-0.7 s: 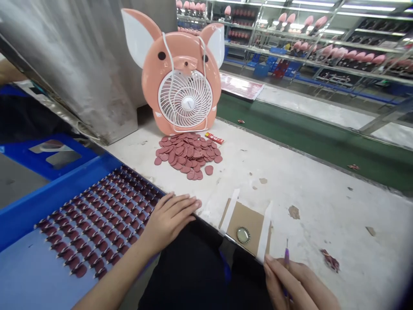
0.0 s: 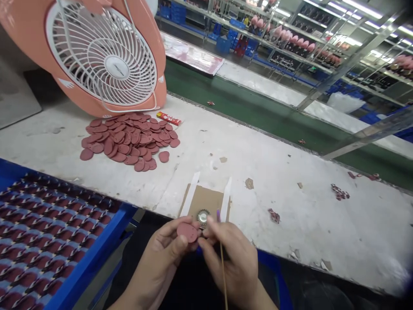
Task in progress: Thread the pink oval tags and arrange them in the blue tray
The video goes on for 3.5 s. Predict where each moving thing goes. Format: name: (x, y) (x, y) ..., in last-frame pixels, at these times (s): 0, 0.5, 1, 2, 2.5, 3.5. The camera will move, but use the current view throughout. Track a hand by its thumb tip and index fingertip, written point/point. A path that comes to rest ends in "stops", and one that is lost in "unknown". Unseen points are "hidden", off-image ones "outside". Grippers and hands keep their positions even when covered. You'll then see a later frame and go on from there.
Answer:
wooden applicator stick with purple tip: (223, 269) (257, 246) (283, 279) (270, 245) (287, 260) (278, 246)
pink oval tag: (187, 232) (173, 230) (190, 244) (185, 241) stops
left hand: (184, 235)/(187, 221) (173, 227)/(179, 213) (188, 245)/(197, 230) (184, 241)/(190, 229) (186, 240)/(191, 227) (189, 241)/(193, 229)
right hand: (211, 239)/(208, 220) (218, 226)/(208, 223) (249, 269)/(227, 257) (227, 228)/(214, 227) (234, 239)/(221, 235) (228, 227)/(215, 225)

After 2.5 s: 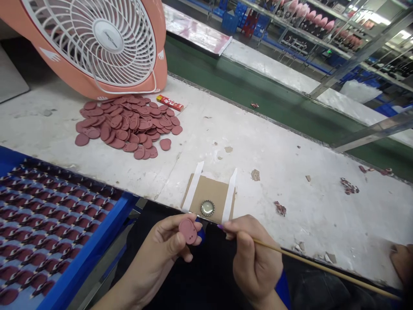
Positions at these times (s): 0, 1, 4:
wooden applicator stick with purple tip: (300, 258) (289, 242) (346, 205)
pink oval tag: (188, 231) (190, 233) (210, 240)
small maroon figurine: (255, 106) (255, 106) (269, 175)
left hand: (188, 233)/(193, 219) (192, 234)/(195, 220) (218, 241)/(213, 222)
right hand: (240, 233)/(226, 229) (233, 220)/(219, 217) (277, 179)/(268, 176)

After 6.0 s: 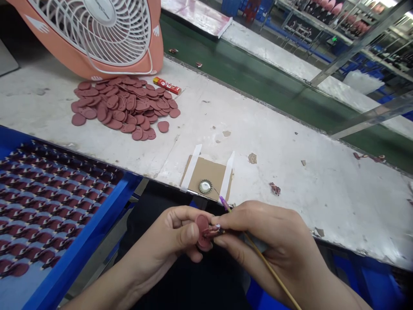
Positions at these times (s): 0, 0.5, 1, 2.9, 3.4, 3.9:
wooden applicator stick with purple tip: (263, 259) (261, 252) (261, 253) hidden hidden (229, 225)
pink oval tag: (203, 232) (202, 226) (202, 225) hidden (188, 246) (189, 221)
small maroon figurine: (214, 231) (212, 224) (212, 225) hidden hidden (192, 251)
left hand: (205, 229)/(215, 230) (203, 217)/(213, 224) (203, 213)/(212, 227) unknown

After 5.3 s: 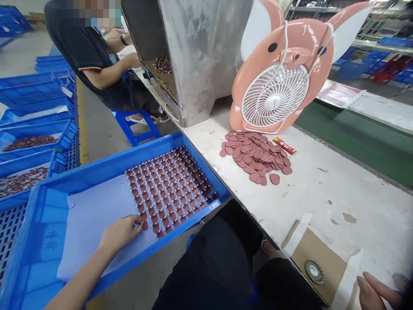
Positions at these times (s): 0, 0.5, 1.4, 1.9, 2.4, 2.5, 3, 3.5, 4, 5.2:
pink oval tag: hidden hidden hidden (336, 239) outside outside (293, 255) (318, 280) (323, 287) (314, 277)

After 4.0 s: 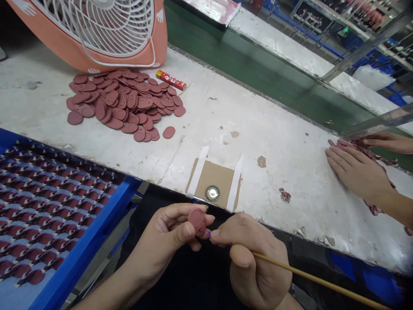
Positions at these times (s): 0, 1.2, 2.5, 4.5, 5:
wooden applicator stick with purple tip: (300, 273) (300, 250) (306, 216) hidden hidden
pink oval tag: (197, 223) (195, 216) (193, 212) hidden hidden
small maroon figurine: hidden hidden (174, 36) (210, 55) (284, 40)
left hand: (199, 223)/(205, 211) (198, 215)/(202, 207) (196, 208)/(200, 201) unknown
right hand: (239, 255)/(217, 245) (247, 236)/(222, 229) (249, 199)/(229, 201) (203, 49)/(208, 49) (267, 36)/(267, 43)

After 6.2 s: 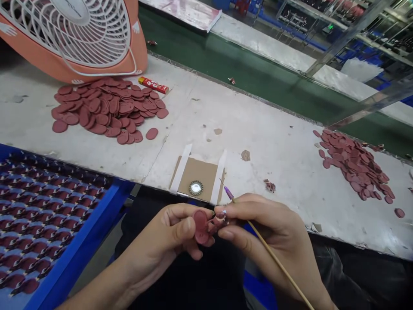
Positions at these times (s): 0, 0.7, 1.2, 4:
wooden applicator stick with purple tip: (271, 253) (257, 247) (258, 246) hidden
pink oval tag: (201, 227) (202, 220) (202, 217) (180, 252)
small maroon figurine: (219, 220) (211, 218) (211, 214) hidden
left hand: (198, 219)/(212, 223) (200, 208)/(211, 221) (200, 205)/(212, 218) (189, 276)/(192, 240)
right hand: (220, 229)/(216, 218) (215, 222)/(208, 218) (216, 219)/(209, 215) unknown

